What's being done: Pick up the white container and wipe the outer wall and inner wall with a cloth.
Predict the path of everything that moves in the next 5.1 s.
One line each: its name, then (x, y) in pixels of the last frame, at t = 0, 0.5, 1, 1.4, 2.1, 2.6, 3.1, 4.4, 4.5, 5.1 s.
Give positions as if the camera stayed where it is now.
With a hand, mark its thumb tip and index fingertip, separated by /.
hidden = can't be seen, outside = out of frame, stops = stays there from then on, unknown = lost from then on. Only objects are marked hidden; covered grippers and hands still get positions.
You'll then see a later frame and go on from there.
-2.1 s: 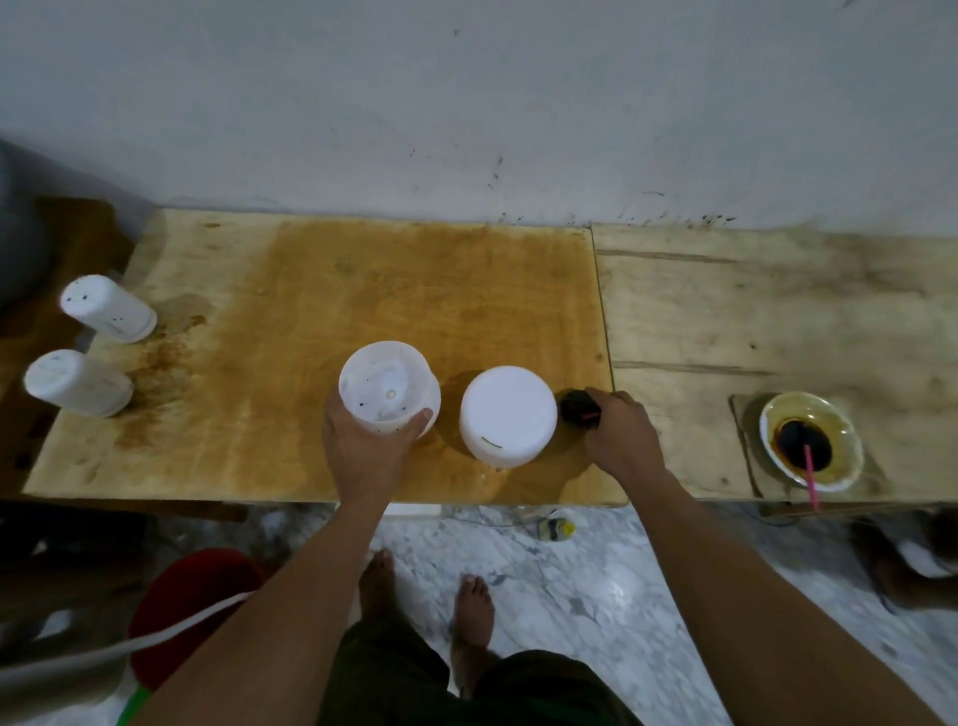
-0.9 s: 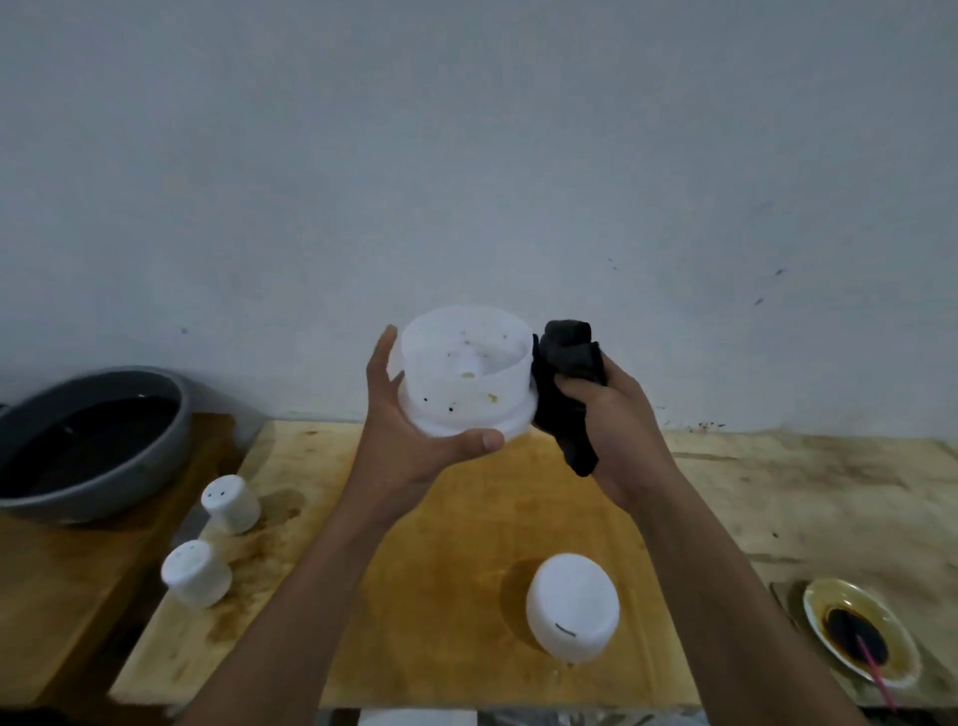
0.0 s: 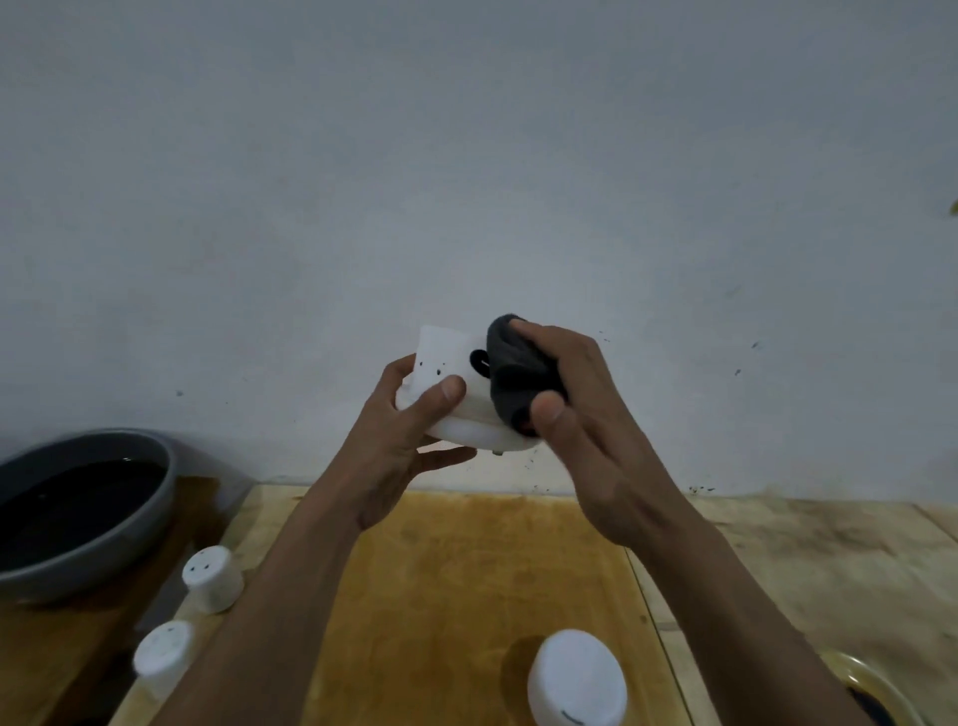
white round container base: (461, 389) (476, 354) (483, 344) (493, 368) (513, 370) (499, 353) (491, 354) (515, 361) (508, 362) (494, 371)
dark gray cloth: (518, 376) (550, 378) (554, 343) (560, 378) (574, 376) (576, 361) (558, 340) (572, 362) (574, 377) (546, 400)
left hand: (470, 384)/(444, 361) (480, 353)/(428, 299) (482, 331)/(437, 290) (440, 301)/(508, 363) (463, 309)/(515, 361) (531, 392)/(448, 300) (549, 411)/(455, 295) (518, 325)/(487, 307) (489, 296)/(520, 336) (442, 319)/(520, 360)
right hand: (539, 389)/(517, 324) (534, 367)/(535, 371) (527, 330)/(540, 314) (521, 379)/(549, 362) (540, 380)/(560, 363) (542, 349)/(556, 368) (513, 346)/(539, 334) (539, 372)/(557, 336) (534, 393)/(561, 346) (507, 412)/(544, 374)

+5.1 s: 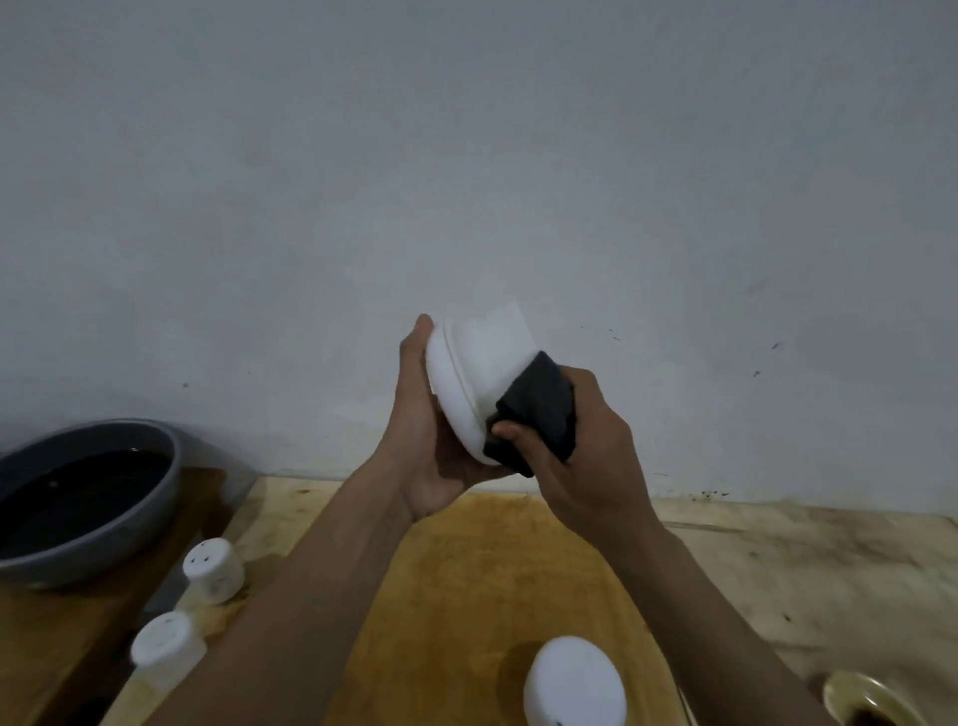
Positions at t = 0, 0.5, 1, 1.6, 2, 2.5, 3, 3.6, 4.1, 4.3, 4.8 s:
white round container base: (484, 374) (481, 394) (480, 396) (464, 406) (494, 382) (510, 386) (497, 387) (513, 395) (498, 406) (507, 385) (504, 392)
dark gray cloth: (534, 409) (536, 437) (542, 428) (536, 441) (554, 395) (583, 400) (567, 385) (590, 404) (570, 448) (584, 414) (579, 405)
left hand: (427, 319)/(513, 363) (448, 334)/(516, 369) (435, 338)/(513, 372) (415, 342)/(502, 364) (477, 341)/(471, 330) (550, 411)/(470, 319) (567, 445)/(465, 322) (566, 449)/(468, 321) (445, 335)/(506, 374) (537, 388)/(470, 318) (486, 349)/(483, 357)
right hand: (492, 420)/(532, 380) (498, 451)/(529, 397) (501, 438)/(531, 385) (489, 467)/(516, 395) (517, 406)/(537, 363) (541, 383)/(562, 405) (521, 382)/(544, 389) (563, 367)/(572, 407) (527, 455)/(546, 431) (546, 412)/(553, 400) (536, 397)/(547, 389)

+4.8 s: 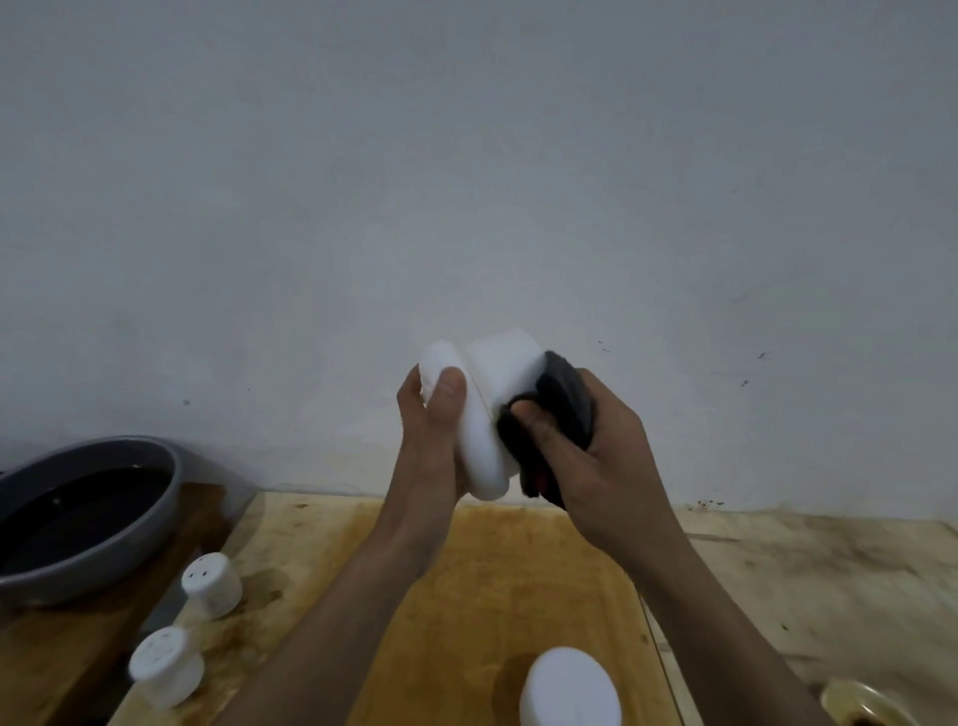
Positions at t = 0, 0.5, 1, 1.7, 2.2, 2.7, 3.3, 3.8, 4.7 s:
white round container base: (485, 404) (512, 411) (537, 448) (463, 461) (375, 487) (342, 511) (365, 516) (384, 511) (413, 513)
dark gray cloth: (552, 415) (581, 437) (627, 481) (538, 457) (412, 512) (384, 601) (386, 533) (395, 503) (423, 567)
left hand: (464, 364)/(468, 371) (468, 365)/(500, 373) (485, 399)/(544, 423) (467, 446)/(429, 420) (405, 439)/(441, 456) (289, 474)/(366, 447) (334, 474)/(402, 472) (360, 469)/(419, 463) (377, 475)/(430, 459)
right hand: (512, 408)/(523, 401) (538, 438)/(557, 429) (590, 495)/(605, 435) (504, 439)/(518, 461) (387, 519)/(396, 487) (363, 627)/(340, 587) (400, 530)/(377, 471) (411, 526)/(392, 484) (444, 569)/(404, 557)

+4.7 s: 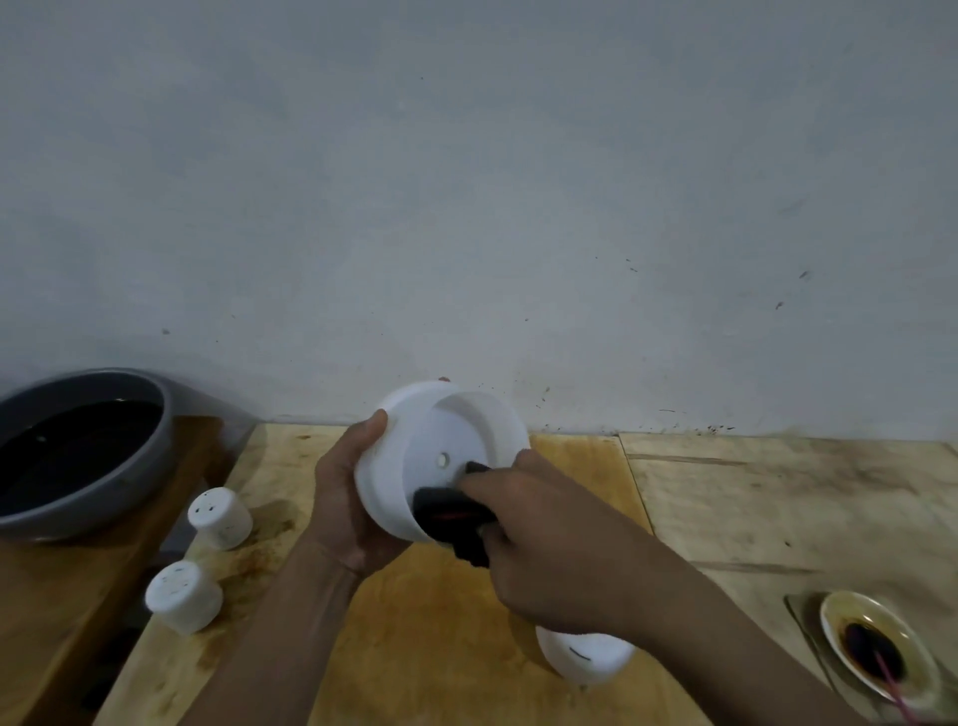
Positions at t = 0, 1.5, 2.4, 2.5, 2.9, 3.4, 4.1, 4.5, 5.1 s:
white round container base: (440, 458) (442, 402) (424, 430) (425, 434) (421, 496) (474, 557) (445, 552) (392, 569) (379, 593)
dark gray cloth: (455, 518) (456, 359) (402, 429) (388, 464) (424, 550) (508, 539) (512, 585) (475, 592) (475, 603)
left hand: (398, 419)/(454, 396) (388, 342)/(434, 357) (380, 389)/(423, 412) (362, 395)/(411, 410) (370, 467)/(421, 481) (441, 514)/(450, 513) (398, 525)/(420, 534) (407, 564)/(386, 568) (412, 631)/(394, 635)
right hand: (480, 520)/(433, 508) (487, 388)/(467, 320) (448, 460)/(427, 394) (450, 506)/(411, 443) (467, 604)/(416, 562) (511, 572)/(489, 517) (525, 625)/(489, 568) (490, 615)/(478, 580) (491, 609)/(499, 572)

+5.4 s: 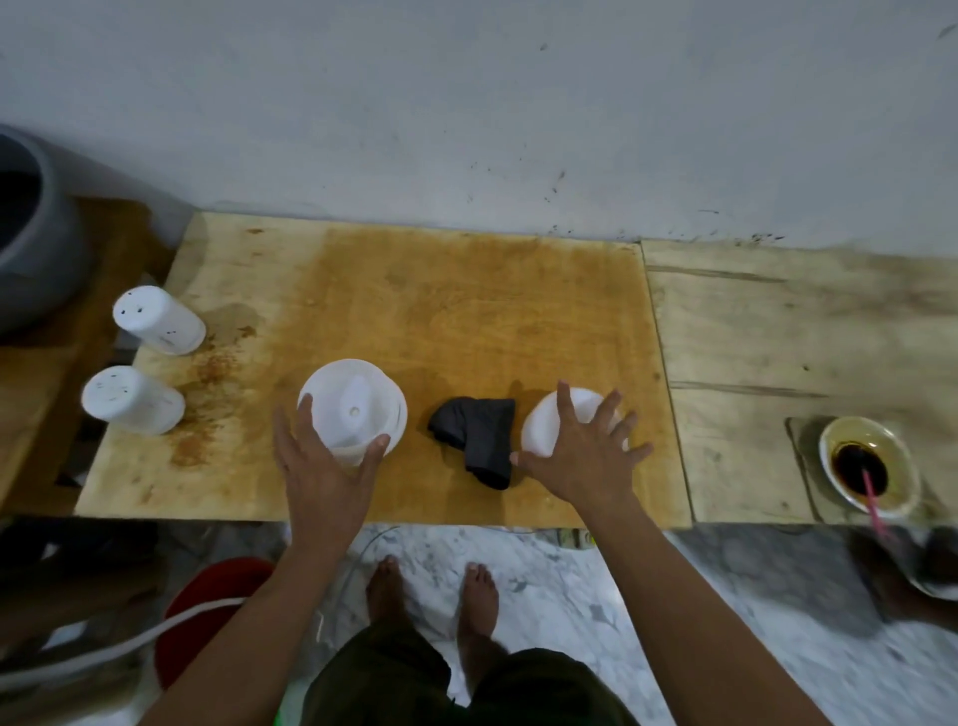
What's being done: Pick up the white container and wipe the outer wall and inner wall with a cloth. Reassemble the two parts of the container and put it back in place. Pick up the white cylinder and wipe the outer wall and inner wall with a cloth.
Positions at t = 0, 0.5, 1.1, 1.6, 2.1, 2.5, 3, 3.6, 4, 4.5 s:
white round container lid: (566, 425) (463, 395) (330, 414) (347, 410) (311, 347) (244, 252) (202, 221) stops
small white cylinder: (159, 320) (159, 320) (159, 320) (159, 320) (159, 320) (159, 320) (159, 320) (159, 320) (159, 320) (214, 311)
left hand: (386, 436)/(312, 398) (380, 439)/(311, 395) (322, 461)/(298, 430) (319, 417)/(308, 419) (262, 355)/(262, 367) (214, 272)/(193, 272) (220, 242)/(172, 240) (226, 321)/(219, 316) (218, 340)/(141, 347) (247, 344)/(187, 317)
right hand: (510, 450)/(567, 379) (434, 430)/(486, 333) (315, 460)/(337, 358) (368, 386)/(384, 353) (330, 331)/(360, 322) (253, 232)/(291, 237) (197, 189)/(233, 200) (265, 250)/(260, 260) (198, 292)/(167, 285) (264, 307)/(225, 292)

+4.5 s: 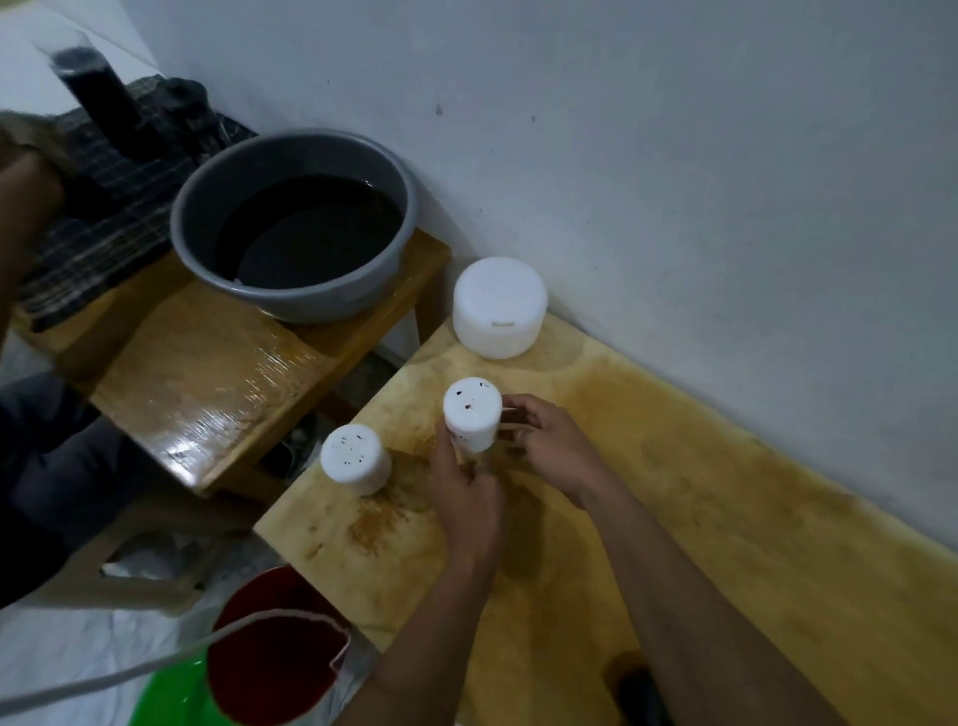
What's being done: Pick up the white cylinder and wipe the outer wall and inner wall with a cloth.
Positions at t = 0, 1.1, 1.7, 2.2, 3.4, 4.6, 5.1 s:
dark gray cloth: (639, 699) (639, 699) (639, 699) (656, 699) outside hidden hidden
small white cylinder: (472, 413) (580, 643) (571, 625) (612, 653) outside hidden hidden
left hand: (483, 466)/(446, 406) (579, 694)/(568, 603) (594, 697)/(557, 596) (624, 719)/(598, 632) unknown
right hand: (521, 439)/(493, 402) outside/(606, 683) (570, 683)/(599, 653) outside unknown

